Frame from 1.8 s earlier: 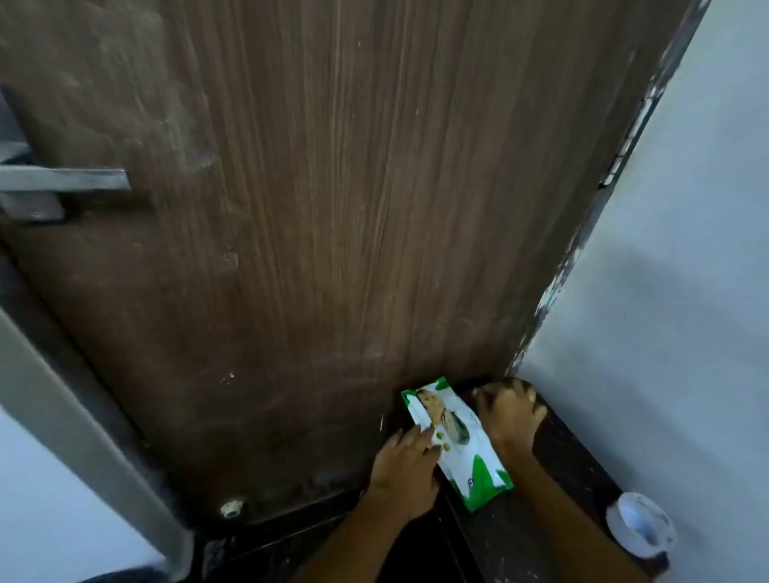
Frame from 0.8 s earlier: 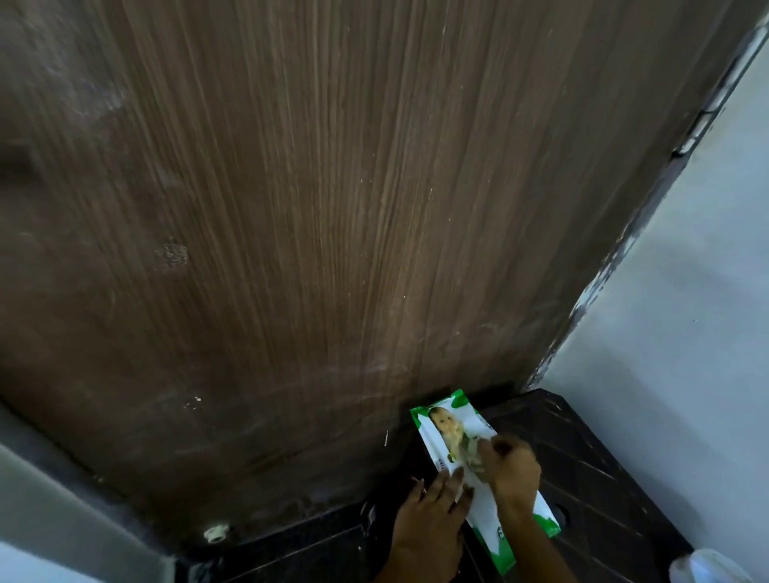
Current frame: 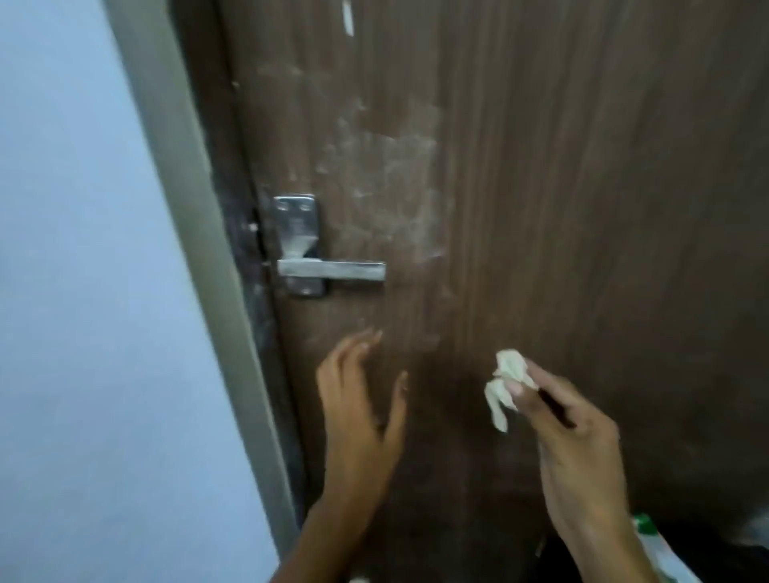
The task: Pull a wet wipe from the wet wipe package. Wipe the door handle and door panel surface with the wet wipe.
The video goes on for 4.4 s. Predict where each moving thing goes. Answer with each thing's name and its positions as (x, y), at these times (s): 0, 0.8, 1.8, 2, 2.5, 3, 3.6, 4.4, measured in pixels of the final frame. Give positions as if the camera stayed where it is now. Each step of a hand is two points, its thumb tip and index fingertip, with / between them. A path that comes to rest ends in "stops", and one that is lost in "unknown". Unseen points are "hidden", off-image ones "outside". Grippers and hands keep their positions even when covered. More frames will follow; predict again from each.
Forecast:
crumpled white wet wipe: (507, 383) (349, 266) (285, 256) (364, 268) (289, 265) (288, 241) (282, 241) (353, 261)
left hand: (400, 370)/(378, 336) (289, 279)/(293, 249) (283, 267)/(286, 248) (285, 277)/(289, 247) (284, 283)/(274, 251) (204, 196)/(156, 123) (198, 203)/(136, 125) (198, 207)/(140, 128)
right hand: (507, 385)/(515, 353) (355, 272)/(357, 256) (286, 287)/(284, 257) (375, 283)/(367, 261) (306, 270)/(286, 251) (306, 239)/(302, 241) (303, 249)/(291, 240) (375, 255)/(359, 246)

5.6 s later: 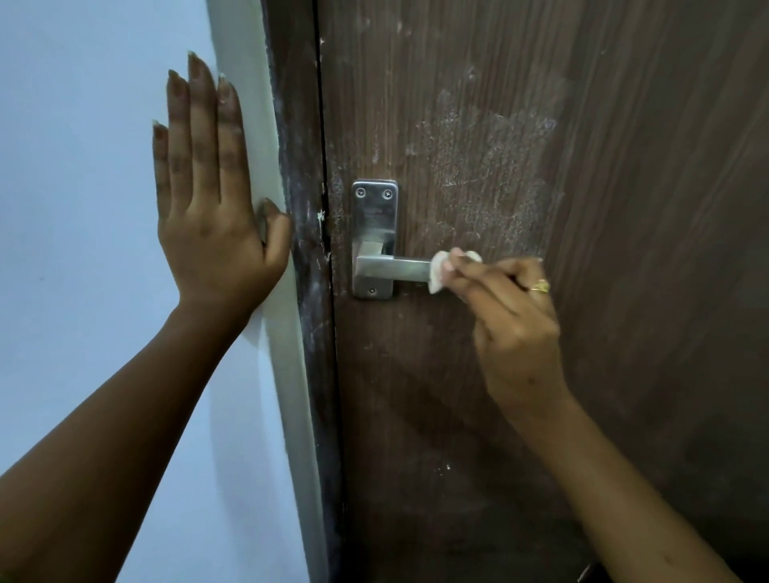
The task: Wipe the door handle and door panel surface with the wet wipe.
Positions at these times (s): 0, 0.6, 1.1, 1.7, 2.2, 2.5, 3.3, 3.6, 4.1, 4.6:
crumpled white wet wipe: (446, 268) (425, 266) (370, 205) (384, 189) (339, 248) (347, 277) (389, 308) (365, 324) (401, 312) (364, 316)
right hand: (470, 268)/(457, 255) (443, 258)/(417, 246) (396, 223)/(375, 204) (395, 200)/(392, 185) (341, 304)/(337, 252) (373, 300)/(356, 274) (391, 337)/(375, 307) (370, 368)/(355, 330) (394, 358)/(401, 313) (349, 366)/(366, 309)

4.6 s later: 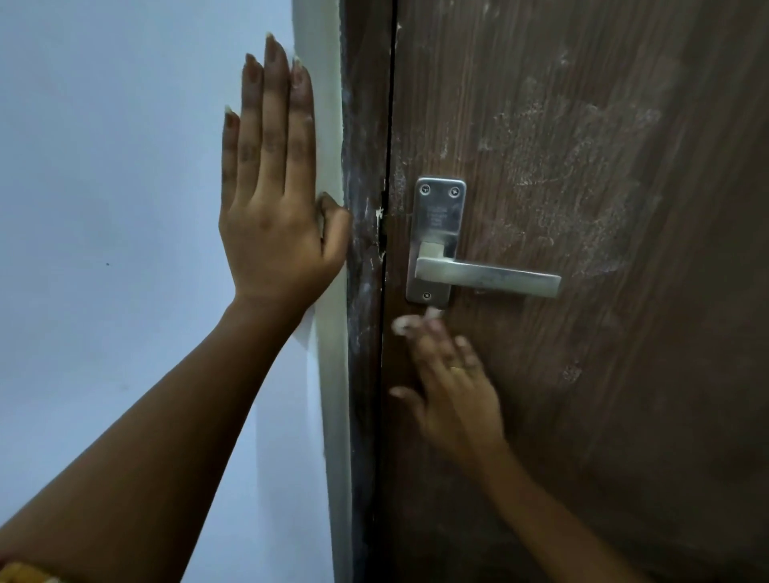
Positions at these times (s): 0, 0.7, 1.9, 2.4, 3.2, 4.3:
crumpled white wet wipe: (413, 322) (559, 330) (631, 208) (471, 238) (532, 228) (513, 96)
right hand: (394, 374)/(417, 315) (533, 378)/(552, 329) (566, 277)/(618, 211) (452, 314)/(464, 246) (532, 303)/(537, 229) (526, 186)/(522, 106)

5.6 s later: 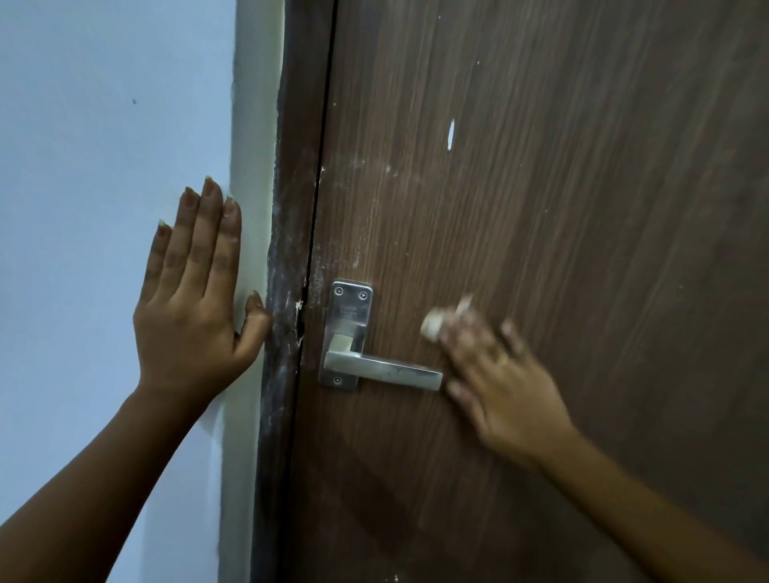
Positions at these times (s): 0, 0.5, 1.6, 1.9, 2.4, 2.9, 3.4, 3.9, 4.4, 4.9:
crumpled white wet wipe: (443, 319) (455, 345) (317, 150) (330, 150) (281, 178) (295, 177) (296, 236) (310, 235) hidden hidden
left hand: (253, 282)/(225, 193) (253, 284)/(224, 194) (243, 278)/(217, 194) (242, 278)/(219, 196) (237, 279)/(219, 198) (240, 280)/(219, 198) (240, 279)/(218, 195) (242, 279)/(217, 197) (221, 262)/(205, 196) (218, 265)/(207, 199)
right hand: (453, 374)/(448, 318) (476, 392)/(462, 341) (320, 223)/(328, 155) (340, 220)/(343, 157) (299, 204)/(301, 197) (303, 192)/(296, 177) (325, 254)/(328, 248) (331, 263)/(336, 256) (295, 358)/(291, 308) (294, 221)/(290, 207)

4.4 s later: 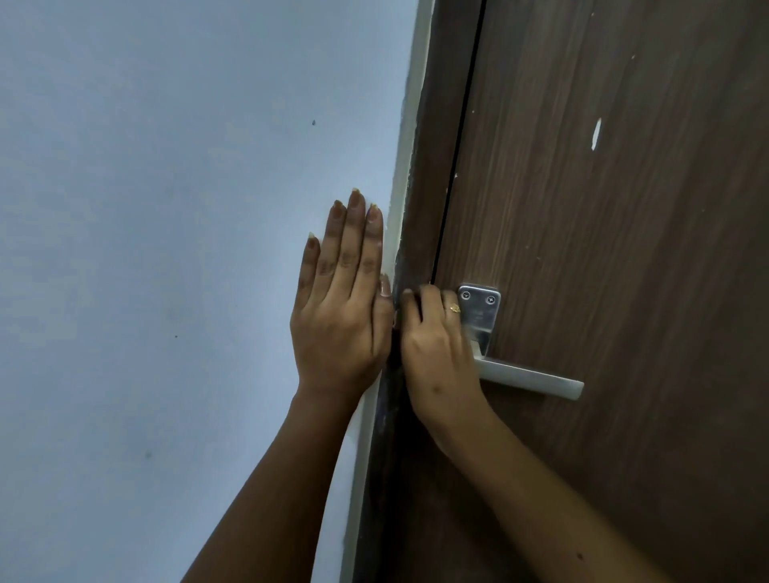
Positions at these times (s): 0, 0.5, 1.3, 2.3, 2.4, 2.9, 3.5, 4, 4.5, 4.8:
crumpled white wet wipe: hidden hidden (397, 385) (413, 371) (412, 365) (414, 348) (390, 414) (396, 361) (403, 311) (403, 327)
right hand: (416, 361)/(413, 311) (427, 227)/(419, 214) (381, 423)/(384, 394) (383, 424)/(388, 367) (379, 423)/(387, 365) (380, 405)/(390, 346) (378, 460)/(391, 395) (391, 418)/(387, 373) (383, 378)/(396, 320) (382, 380)/(390, 339)

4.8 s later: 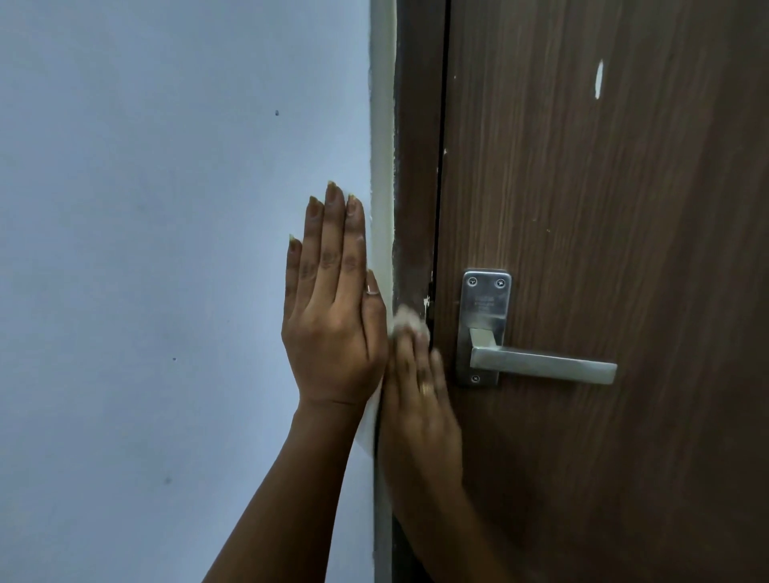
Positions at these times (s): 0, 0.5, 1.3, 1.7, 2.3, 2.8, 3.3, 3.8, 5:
crumpled white wet wipe: (410, 323) (418, 324) (447, 416) (414, 464) (574, 441) (577, 466) (664, 329) (547, 220) (401, 215)
right hand: (392, 383)/(397, 337) (396, 401)/(408, 341) (441, 471)/(449, 416) (443, 536)/(409, 472) (534, 477)/(555, 442) (519, 501)/(549, 464) (605, 378)/(644, 327) (578, 267)/(547, 228) (412, 258)/(396, 226)

